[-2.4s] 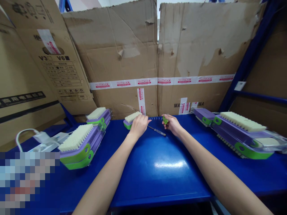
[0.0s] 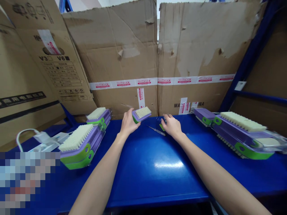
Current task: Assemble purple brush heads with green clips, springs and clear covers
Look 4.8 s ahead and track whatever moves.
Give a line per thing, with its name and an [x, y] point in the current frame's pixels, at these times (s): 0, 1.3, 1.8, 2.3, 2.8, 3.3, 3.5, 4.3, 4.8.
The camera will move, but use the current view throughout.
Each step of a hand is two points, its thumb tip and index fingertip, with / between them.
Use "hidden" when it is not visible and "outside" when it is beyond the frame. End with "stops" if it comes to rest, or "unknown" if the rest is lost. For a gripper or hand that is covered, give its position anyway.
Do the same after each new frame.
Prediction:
purple brush head with white bristles: [142, 114] [161, 116] [170, 113] [166, 115] [170, 112] [177, 111] stops
curved green end clip: [135, 119] [151, 120] [148, 116] [139, 119] [137, 121] [137, 122] stops
metal coil spring: [160, 119] hidden [165, 124] stops
left hand: [139, 122]/[135, 109] [159, 125]/[151, 110] [153, 122]/[145, 109] [144, 123]/[141, 111] [141, 125]/[135, 114] [141, 127]/[135, 114] [141, 127]/[135, 114] [142, 129]/[136, 115] [143, 129]/[136, 116]
right hand: [162, 119]/[162, 116] [170, 112]/[169, 110] [177, 113]/[174, 111] [175, 114]/[173, 114] [179, 114]/[176, 114] [185, 116]/[180, 114] stops

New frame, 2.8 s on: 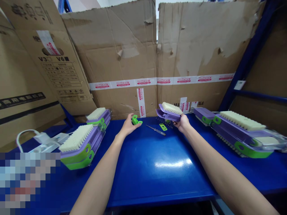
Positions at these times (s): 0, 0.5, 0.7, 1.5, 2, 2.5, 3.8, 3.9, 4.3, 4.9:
purple brush head with white bristles: [170, 112] [177, 110] stops
right hand: [178, 113]/[175, 113] [184, 115]/[180, 114] stops

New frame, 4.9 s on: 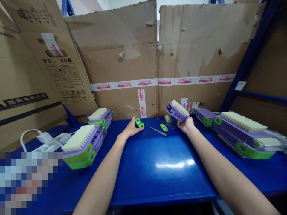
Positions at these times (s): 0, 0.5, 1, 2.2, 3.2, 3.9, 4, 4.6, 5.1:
purple brush head with white bristles: [178, 111] [178, 111] [181, 112] [182, 117] stops
curved green end clip: [140, 123] [136, 121] [137, 121] [143, 123] [152, 124] [151, 123] [150, 123] [146, 123] [146, 125]
metal coil spring: [165, 124] [165, 124] [165, 124] [161, 121] [157, 120] [156, 121] [155, 121] stops
left hand: [144, 128]/[137, 116] [140, 126]/[136, 114] [141, 125]/[136, 114] [145, 126]/[145, 113] [154, 128]/[153, 114] [153, 128]/[152, 114] [152, 128]/[151, 114] [148, 127]/[148, 113] [146, 127]/[149, 115]
right hand: [185, 116]/[181, 114] [185, 116]/[181, 115] [192, 116]/[190, 116] [165, 123]/[165, 119] [156, 118]/[158, 117] [156, 118]/[158, 115] [157, 117]/[159, 115] [159, 118]/[160, 116] [158, 120]/[159, 118]

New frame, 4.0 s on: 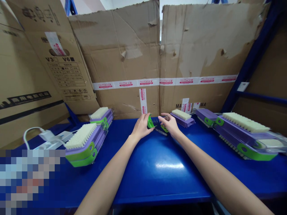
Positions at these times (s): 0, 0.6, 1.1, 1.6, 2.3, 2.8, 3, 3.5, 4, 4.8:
curved green end clip: [151, 122] [147, 122] [147, 124] [146, 124] [143, 122] [141, 121] [141, 121] [141, 122] [142, 122] [140, 125]
metal coil spring: [156, 121] [155, 120] [154, 121] [155, 120] [158, 117] [166, 111] [166, 112] [165, 113] [162, 119] [161, 123]
left hand: [153, 127]/[152, 113] [149, 127]/[149, 113] [147, 127]/[150, 115] [147, 127]/[151, 114] [145, 125]/[144, 113] [144, 125]/[142, 112] [144, 125]/[142, 112] [144, 125]/[143, 113] [144, 125]/[143, 113] [143, 125]/[137, 117]
right hand: [158, 117]/[160, 115] [160, 118]/[162, 116] [159, 120]/[160, 118] [160, 119]/[161, 117] [166, 115]/[168, 115] [172, 115]/[172, 115] [172, 115]/[172, 116] [172, 116]/[171, 116] [165, 121]/[166, 119] [171, 119]/[171, 120]

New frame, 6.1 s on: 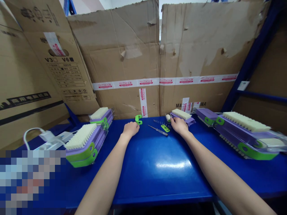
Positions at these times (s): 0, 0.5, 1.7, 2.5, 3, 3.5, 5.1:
right hand: [171, 118]/[172, 122] [171, 118]/[172, 122] [171, 118]/[172, 122] [169, 115]/[170, 119] [183, 113]/[188, 109] [198, 116]/[203, 114] unknown

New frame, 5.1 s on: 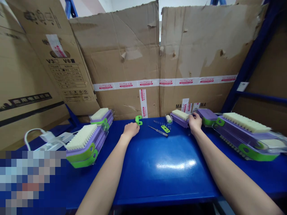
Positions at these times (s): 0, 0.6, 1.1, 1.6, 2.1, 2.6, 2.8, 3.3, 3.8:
purple brush head with white bristles: [181, 118] [181, 118] [181, 118] [181, 118] [181, 118] [181, 118] [181, 118] [190, 116] [186, 116]
assembled purple brush with clear cover: [208, 117] [208, 118] [206, 117] [191, 99] [149, 130] stops
left hand: [139, 126]/[136, 129] [139, 126]/[137, 129] [138, 126]/[137, 129] [138, 125]/[136, 127] [128, 116]/[130, 119] [129, 116]/[131, 120] [130, 116]/[131, 119] [132, 117]/[131, 120] [133, 117]/[132, 120]

